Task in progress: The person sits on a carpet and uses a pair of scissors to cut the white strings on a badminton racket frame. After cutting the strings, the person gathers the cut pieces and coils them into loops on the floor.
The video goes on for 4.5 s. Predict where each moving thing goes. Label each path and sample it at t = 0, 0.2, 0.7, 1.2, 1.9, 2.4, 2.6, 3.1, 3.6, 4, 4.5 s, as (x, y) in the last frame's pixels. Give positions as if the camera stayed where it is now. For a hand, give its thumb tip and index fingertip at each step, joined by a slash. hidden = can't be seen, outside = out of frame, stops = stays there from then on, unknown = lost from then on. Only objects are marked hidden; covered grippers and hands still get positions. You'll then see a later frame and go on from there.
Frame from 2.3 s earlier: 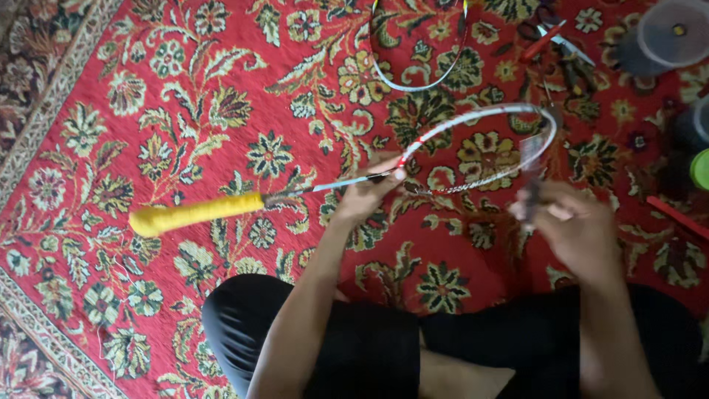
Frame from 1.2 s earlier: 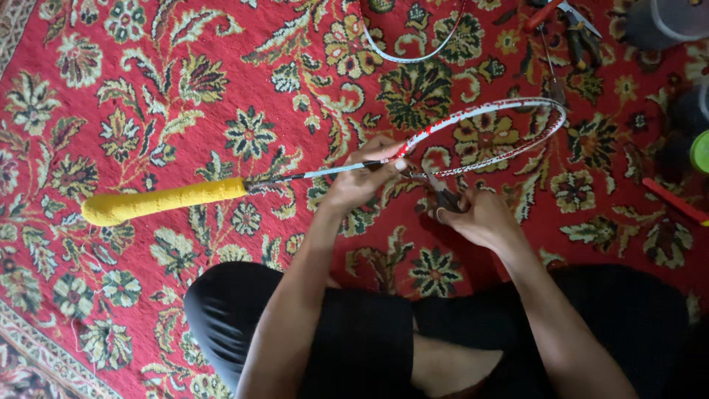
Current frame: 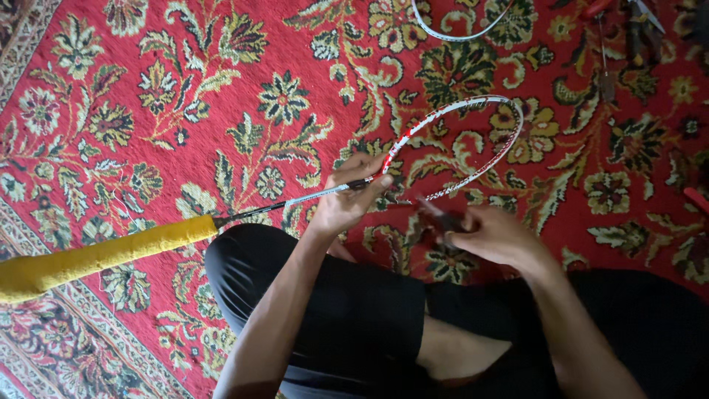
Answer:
black-handled scissors: (443, 217) (444, 218) (435, 214) (442, 217) (436, 212) (456, 218) (442, 209) (453, 214) (467, 216) (458, 210) (459, 206)
right hand: (450, 245)/(471, 243) (447, 244)/(471, 243) (439, 239)/(465, 240) (451, 240)/(467, 238) (433, 239)/(461, 234) (464, 241)/(487, 239) (438, 234)/(468, 233) (455, 236)/(481, 235) (474, 240)/(499, 240) (461, 233)/(483, 230) (462, 231)/(485, 228)

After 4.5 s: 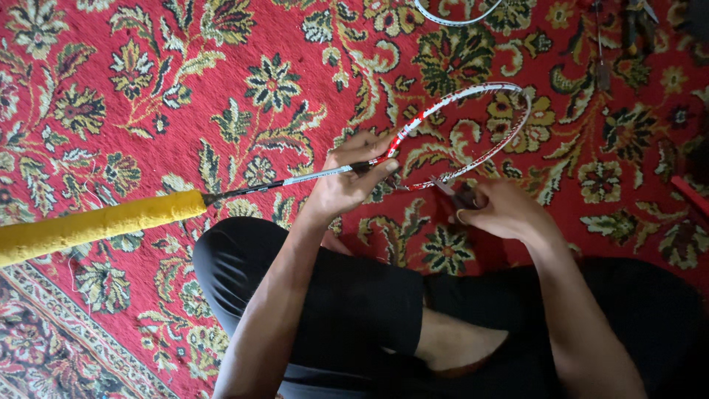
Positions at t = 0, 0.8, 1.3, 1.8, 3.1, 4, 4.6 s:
red and white badminton racket with yellow grip: (343, 168) (322, 162) (322, 158) (324, 159) (306, 151) (291, 149) (274, 151)
black-handled scissors: (458, 196) (453, 206) (442, 200) (441, 197) (466, 200) (427, 198) (436, 194)
left hand: (397, 164)/(399, 137) (377, 156)/(382, 131) (381, 153)/(385, 132) (381, 156)/(385, 129) (371, 140)/(379, 103) (353, 126)/(356, 100) (336, 122)/(335, 96)
right hand: (461, 222)/(484, 218) (467, 232)/(484, 225) (441, 225)/(468, 221) (440, 221)/(467, 219) (470, 220)/(477, 212) (421, 221)/(452, 216) (440, 211)/(463, 210)

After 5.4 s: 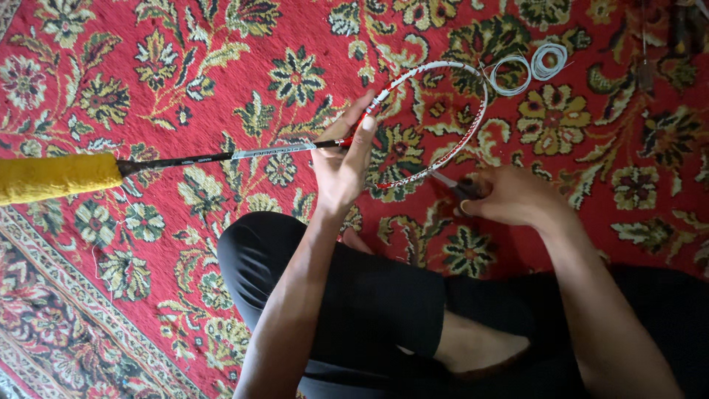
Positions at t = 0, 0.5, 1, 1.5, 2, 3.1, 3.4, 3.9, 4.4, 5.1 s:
red and white badminton racket with yellow grip: (306, 146) (307, 148) (302, 143) (299, 142) (298, 141) (295, 142) (300, 143) (299, 139) (313, 135) (321, 131)
black-handled scissors: (459, 188) (463, 187) (442, 190) (443, 191) (444, 191) (455, 196) (450, 189) (461, 192) (451, 188) (456, 187)
left hand: (370, 122)/(372, 96) (374, 124)/(376, 100) (373, 122)/(373, 95) (372, 121)/(374, 97) (372, 123)/(375, 96) (369, 125)/(372, 101) (373, 125)/(378, 99) (372, 123)/(375, 96) (387, 127)/(394, 101) (391, 124)/(397, 98)
right hand: (452, 211)/(483, 209) (458, 211)/(487, 204) (436, 212)/(467, 205) (446, 215)/(470, 210) (439, 218)/(465, 212) (457, 219)/(485, 215) (446, 205)/(475, 207) (460, 216)/(490, 210) (452, 210)/(476, 206) (456, 206)/(481, 204)

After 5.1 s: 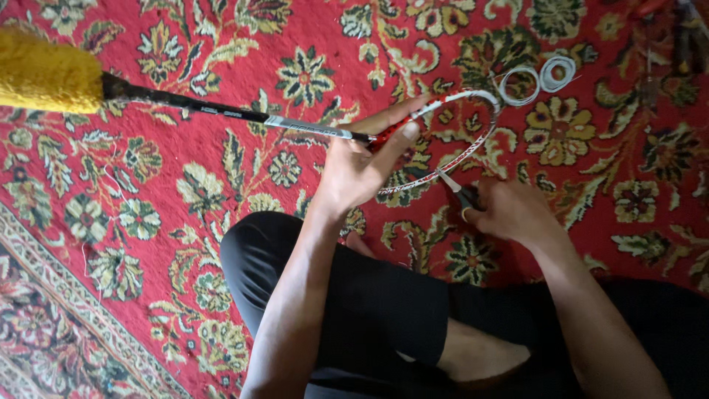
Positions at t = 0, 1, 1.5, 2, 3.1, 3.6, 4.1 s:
red and white badminton racket with yellow grip: (340, 133) (332, 139) (358, 157) (346, 146) (358, 166) (334, 172) (345, 126)
black-handled scissors: (462, 194) (480, 207) (492, 218) (457, 213) (448, 211) (466, 214) (544, 192)
left hand: (412, 129)/(420, 102) (406, 140)/(415, 109) (433, 159)/(442, 127) (421, 148)/(428, 116) (430, 160)/(443, 130) (400, 157)/(421, 138) (419, 111)/(404, 143)
right hand: (462, 214)/(487, 212) (478, 226)/(499, 219) (492, 240)/(512, 232) (452, 236)/(477, 227) (449, 231)/(473, 223) (465, 236)/(481, 224) (562, 214)/(573, 219)

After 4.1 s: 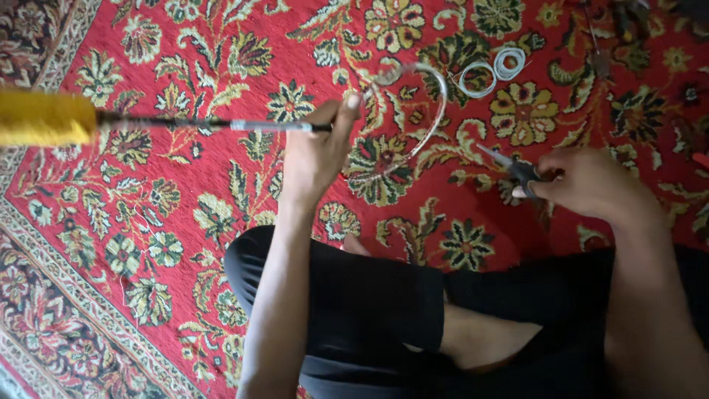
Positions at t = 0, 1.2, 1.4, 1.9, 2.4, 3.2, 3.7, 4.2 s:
red and white badminton racket with yellow grip: (301, 126) (417, 19) (419, 21) (461, 15) (468, 16) (454, 19) (452, 20) (446, 26)
black-handled scissors: (515, 168) (485, 175) (477, 177) (455, 179) (446, 178) (448, 180) (442, 180) (437, 185)
left hand: (356, 104)/(356, 134) (391, 100)/(385, 86) (384, 82)/(388, 108) (415, 83)/(401, 103) (418, 86)/(412, 95) (408, 91)/(404, 98) (409, 91)/(404, 101) (400, 99)/(399, 102)
right hand: (535, 185)/(548, 189) (498, 194)/(511, 186) (487, 193)/(505, 187) (461, 193)/(481, 184) (446, 194)/(466, 183) (450, 197)/(470, 185) (445, 195)/(463, 188) (435, 201)/(458, 195)

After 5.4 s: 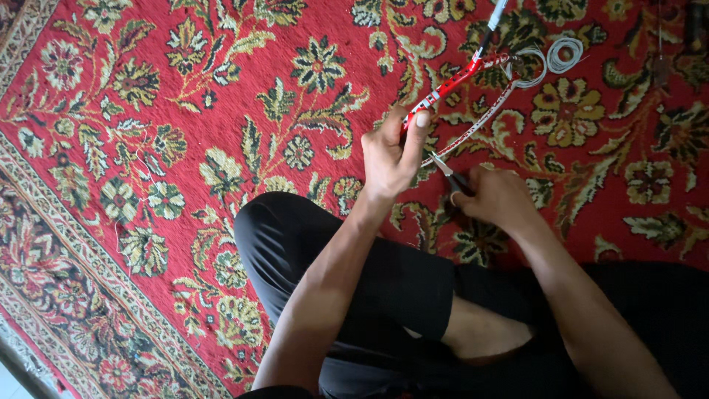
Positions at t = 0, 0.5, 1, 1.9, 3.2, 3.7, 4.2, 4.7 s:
red and white badminton racket with yellow grip: (495, 19) (486, 16) (477, 27) (461, 20) (488, 31) (486, 28) (459, 28) (442, 33)
black-handled scissors: (455, 181) (484, 178) (464, 170) (459, 173) (466, 176) (456, 178) (449, 178) (443, 181)
left hand: (422, 118)/(420, 129) (423, 111)/(422, 130) (423, 112)/(425, 129) (417, 108)/(421, 128) (421, 112)/(421, 128) (420, 112)/(419, 128) (409, 108)/(414, 128) (401, 110)/(405, 136)
right hand: (453, 198)/(476, 192) (481, 201)/(505, 199) (465, 188)/(483, 186) (454, 194)/(477, 190) (463, 196)/(485, 194) (455, 202)/(479, 199) (449, 199)/(467, 197) (445, 204)/(462, 203)

